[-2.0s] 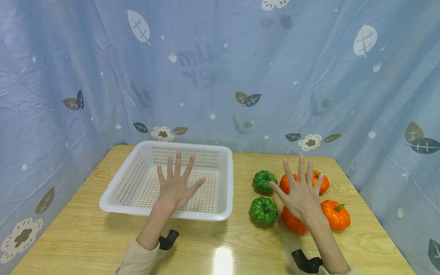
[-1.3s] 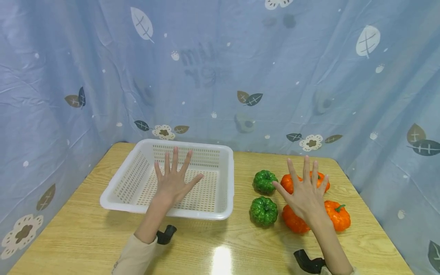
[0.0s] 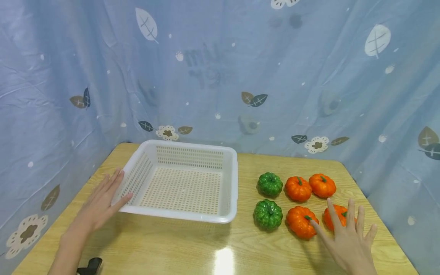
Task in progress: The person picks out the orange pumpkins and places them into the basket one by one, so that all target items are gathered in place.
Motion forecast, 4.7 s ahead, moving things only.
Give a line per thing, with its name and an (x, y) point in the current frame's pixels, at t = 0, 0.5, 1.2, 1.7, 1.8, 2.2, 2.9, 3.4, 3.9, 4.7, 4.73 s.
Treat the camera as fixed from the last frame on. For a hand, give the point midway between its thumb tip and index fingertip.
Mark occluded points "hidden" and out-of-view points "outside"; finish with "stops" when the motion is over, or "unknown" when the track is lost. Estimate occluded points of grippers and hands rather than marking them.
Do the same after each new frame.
orange pumpkin: (338, 218) (338, 218) (338, 218) (338, 218) (337, 219) (339, 219) (342, 209) (335, 205) (317, 198) (278, 176) (276, 175)
right hand: (326, 210) (359, 212) (348, 215) (341, 215) (340, 215) (340, 215) (341, 205) (333, 200) (315, 192) (275, 170) (273, 169)

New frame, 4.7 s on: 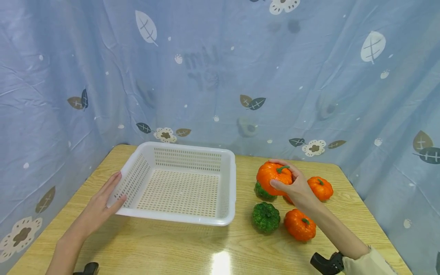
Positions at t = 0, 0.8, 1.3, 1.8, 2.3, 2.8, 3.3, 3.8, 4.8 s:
orange pumpkin: (274, 178) (228, 164) (207, 146) (184, 139) (173, 141) (164, 152) (160, 157) (165, 171) (165, 174)
right hand: (271, 171) (223, 158) (201, 141) (178, 135) (167, 138) (158, 149) (155, 156) (158, 170) (159, 171)

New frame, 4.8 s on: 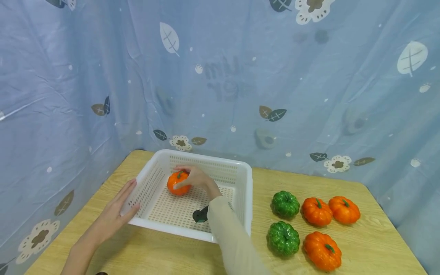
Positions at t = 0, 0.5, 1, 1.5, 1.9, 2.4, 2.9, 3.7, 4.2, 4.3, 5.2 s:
orange pumpkin: (322, 251) (322, 251) (322, 251) (322, 251) (322, 251) (322, 251) (322, 251) (322, 251) (322, 251) (322, 251) (330, 269)
right hand: (173, 179) (178, 180) (178, 179) (185, 168) (200, 159) (217, 160) (245, 183) (314, 212) (330, 228) (328, 231) (328, 255)

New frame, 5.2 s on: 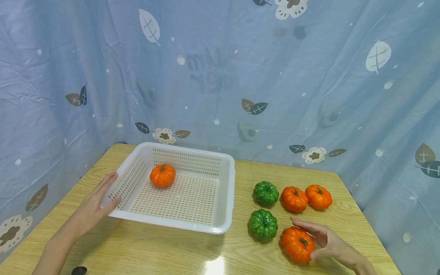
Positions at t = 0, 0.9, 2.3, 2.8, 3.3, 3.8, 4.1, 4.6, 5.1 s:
orange pumpkin: (297, 244) (297, 248) (278, 222) (257, 212) (223, 195) (200, 178) (189, 163) (168, 150) (163, 158)
right hand: (303, 238) (293, 242) (275, 215) (252, 204) (219, 189) (195, 173) (184, 159) (163, 147) (159, 157)

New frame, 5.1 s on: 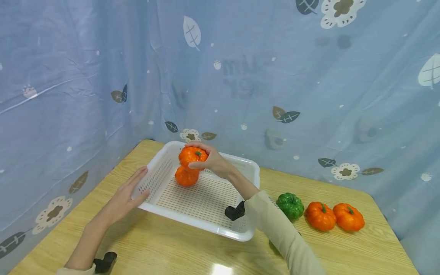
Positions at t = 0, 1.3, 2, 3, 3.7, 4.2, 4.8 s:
orange pumpkin: (193, 158) (174, 199) stops
right hand: (188, 156) (169, 201) (171, 207) (177, 201) (174, 199) (177, 187) (202, 164)

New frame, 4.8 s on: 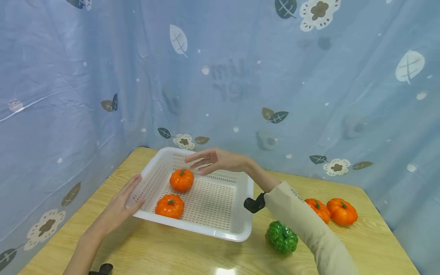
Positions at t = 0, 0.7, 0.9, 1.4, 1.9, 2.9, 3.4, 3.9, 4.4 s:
orange pumpkin: (317, 210) (317, 210) (317, 210) (317, 210) (317, 217) (321, 231) (320, 230) (325, 228) (322, 217)
right hand: (194, 169) (263, 189) (278, 193) (309, 192) (312, 197) (322, 222) (322, 228) (324, 226) (319, 215)

